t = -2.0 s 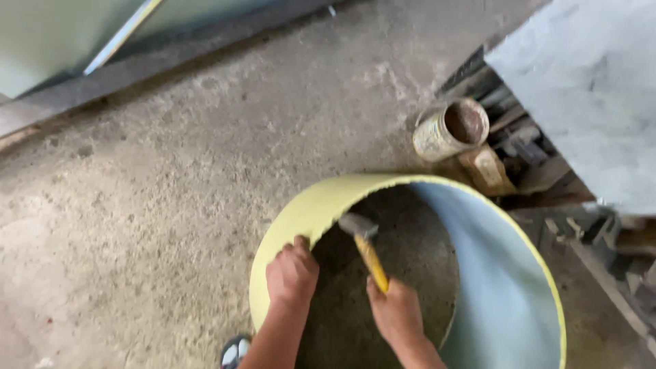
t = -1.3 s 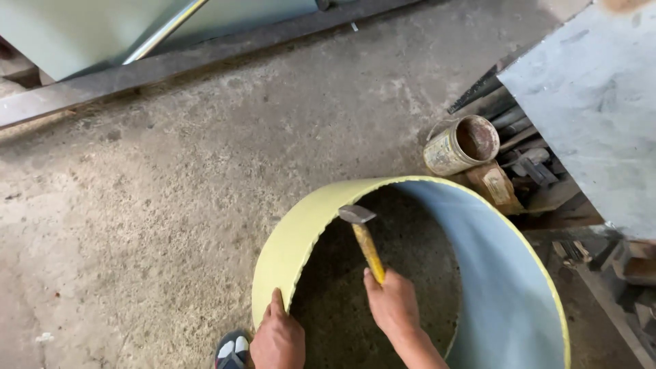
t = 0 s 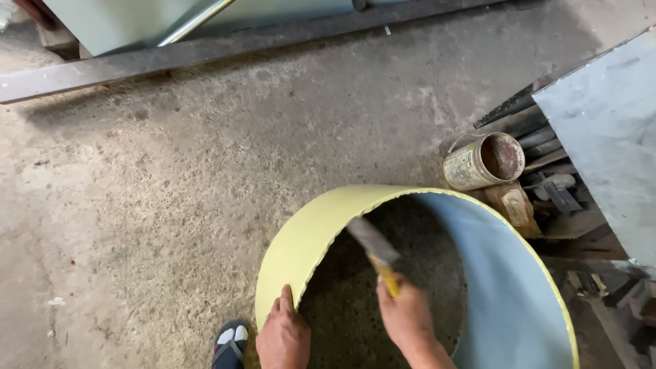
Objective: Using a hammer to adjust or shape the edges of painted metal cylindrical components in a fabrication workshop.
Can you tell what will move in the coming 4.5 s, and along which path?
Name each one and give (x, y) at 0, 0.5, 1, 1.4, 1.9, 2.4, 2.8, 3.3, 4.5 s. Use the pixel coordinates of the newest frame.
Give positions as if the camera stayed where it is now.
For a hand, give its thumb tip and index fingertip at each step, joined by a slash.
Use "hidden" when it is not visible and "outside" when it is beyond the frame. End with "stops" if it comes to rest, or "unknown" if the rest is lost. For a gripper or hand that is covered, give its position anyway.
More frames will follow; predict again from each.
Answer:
hammer with yellow handle: (381, 263) (352, 269) (380, 295) (360, 302) (357, 299) (375, 325) (352, 327) (343, 323) (358, 368)
left hand: (290, 311)/(282, 285) (290, 309)/(283, 280) (292, 311)/(285, 286) (291, 311)/(286, 285) (293, 307)/(285, 282) outside/(268, 357) outside/(269, 354) outside/(271, 349) outside/(274, 359)
right hand: (380, 278)/(386, 287) (362, 291)/(372, 302) (366, 301)/(369, 310) (365, 312)/(374, 324) (365, 328)/(381, 343) (362, 333)/(371, 340) (353, 339)/(363, 342) (360, 343)/(371, 350) outside

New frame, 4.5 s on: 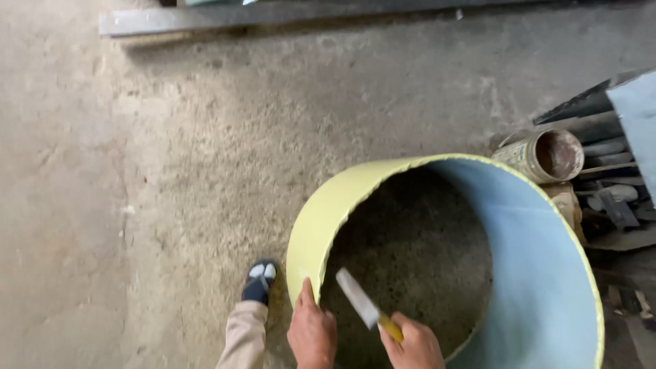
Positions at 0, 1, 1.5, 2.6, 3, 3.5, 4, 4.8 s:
hammer with yellow handle: (376, 315) (362, 315) (376, 352) (369, 356) outside outside outside outside
left hand: (324, 313)/(306, 281) (321, 332)/(304, 300) (324, 326)/(296, 299) (337, 245)/(333, 228) (341, 242)/(336, 223) (340, 307)/(359, 270) (319, 289)/(317, 282) (322, 302)/(327, 281)
right hand: (388, 330)/(396, 338) (374, 327)/(387, 336) (386, 359)/(396, 368) outside/(391, 362) outside unknown

